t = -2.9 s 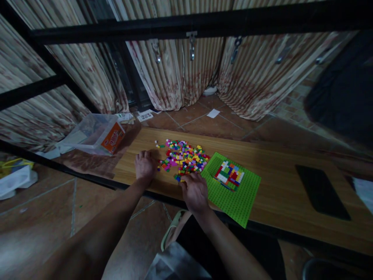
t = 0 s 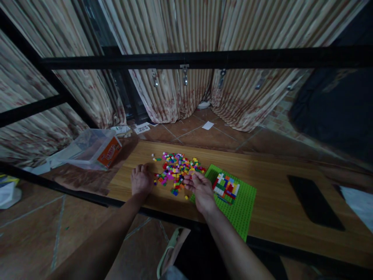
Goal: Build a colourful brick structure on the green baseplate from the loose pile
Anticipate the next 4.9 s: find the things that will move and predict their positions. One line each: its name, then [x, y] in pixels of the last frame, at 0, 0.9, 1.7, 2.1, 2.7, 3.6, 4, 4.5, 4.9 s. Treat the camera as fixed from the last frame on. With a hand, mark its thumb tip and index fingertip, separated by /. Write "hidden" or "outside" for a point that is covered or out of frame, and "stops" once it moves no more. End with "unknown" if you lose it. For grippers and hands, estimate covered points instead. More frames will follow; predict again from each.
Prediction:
small yellow brick: [190, 177] [199, 181] [239, 184] [236, 183] [236, 179] hidden hidden hidden hidden
right hand: [191, 172]/[190, 173] [201, 182]/[198, 177] [242, 185]/[237, 183] [237, 183]/[235, 180] [238, 178]/[233, 178] [244, 182]/[238, 179] [190, 190]/[185, 188] [190, 189]/[186, 186] [190, 185]/[186, 187]

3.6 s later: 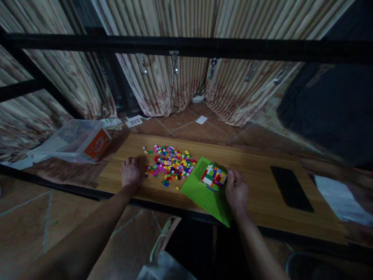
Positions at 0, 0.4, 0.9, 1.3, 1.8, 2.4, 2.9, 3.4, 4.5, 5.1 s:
green baseplate with brick structure: [210, 187] [210, 187] [210, 187] [210, 187] [210, 187] [210, 187] [210, 187] [210, 187] [214, 187] [223, 187]
small dark brick: hidden hidden [178, 178] [178, 175] [211, 177] [228, 175] [233, 173] [225, 171] hidden hidden
right hand: [231, 172]/[226, 169] [180, 181]/[176, 180] [181, 180]/[177, 178] [180, 176]/[177, 179] [213, 180]/[210, 177] [228, 175]/[228, 174] [233, 174]/[230, 173] [228, 170]/[223, 172] [215, 189]/[223, 166] [194, 169]/[189, 163]

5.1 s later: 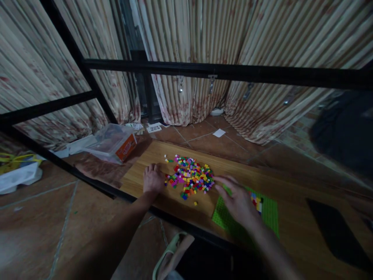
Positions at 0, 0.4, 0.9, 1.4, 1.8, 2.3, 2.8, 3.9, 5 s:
small red brick: hidden [176, 168] [189, 172] [263, 206] [253, 199] [260, 199] [259, 201] hidden hidden
right hand: [219, 186]/[213, 179] [173, 171]/[174, 167] [191, 178]/[188, 169] [269, 206]/[269, 206] [259, 200]/[262, 199] [261, 198]/[263, 198] [259, 197]/[260, 198] [204, 211]/[199, 208] [195, 168]/[191, 166]

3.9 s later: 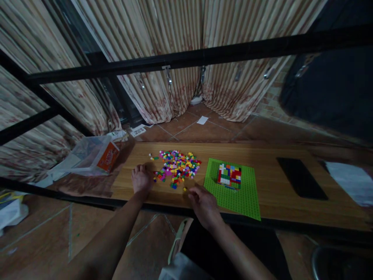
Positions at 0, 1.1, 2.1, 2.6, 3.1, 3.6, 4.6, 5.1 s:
small purple brick: hidden [179, 161] [228, 188] [237, 175] [234, 175] [234, 172] hidden hidden
right hand: [192, 195]/[188, 194] [179, 160]/[176, 159] [228, 189]/[225, 184] [238, 176]/[238, 174] [236, 175]/[235, 174] [236, 174]/[233, 176] [205, 189]/[199, 188] [194, 177]/[190, 179]

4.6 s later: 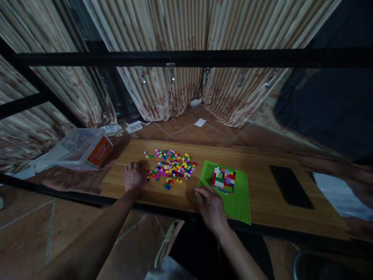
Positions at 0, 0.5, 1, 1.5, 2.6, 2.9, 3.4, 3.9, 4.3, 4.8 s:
small lilac brick: hidden [186, 178] [214, 184] [226, 176] [226, 176] [226, 177] [226, 177] hidden hidden hidden
small blue brick: [168, 187] [168, 187] [168, 187] [168, 187] [168, 187] [168, 187] [168, 187] [168, 187] [168, 189] [194, 186]
right hand: [199, 192]/[193, 190] [188, 179]/[184, 180] [215, 185]/[210, 183] [230, 178]/[226, 178] [230, 178]/[228, 175] [229, 176]/[232, 174] [228, 176]/[230, 174] [214, 180]/[212, 178] [169, 191]/[168, 191] [170, 186]/[168, 187]

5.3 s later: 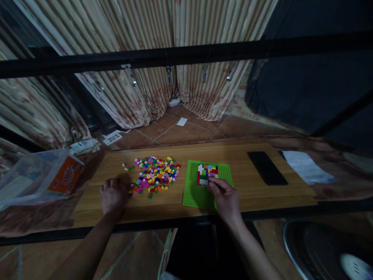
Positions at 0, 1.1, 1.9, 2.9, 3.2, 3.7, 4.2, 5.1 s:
small blue brick: [208, 181] [215, 174] hidden hidden hidden hidden hidden hidden
small green brick: [150, 196] [150, 196] [150, 196] [148, 199] [148, 195] [187, 193] [216, 176] [215, 175]
right hand: [210, 183]/[208, 180] [216, 172]/[217, 173] [223, 173]/[224, 176] [150, 201]/[144, 201] [150, 200]/[147, 205] [189, 195]/[185, 192] [218, 177]/[216, 176] [215, 174]/[216, 173]

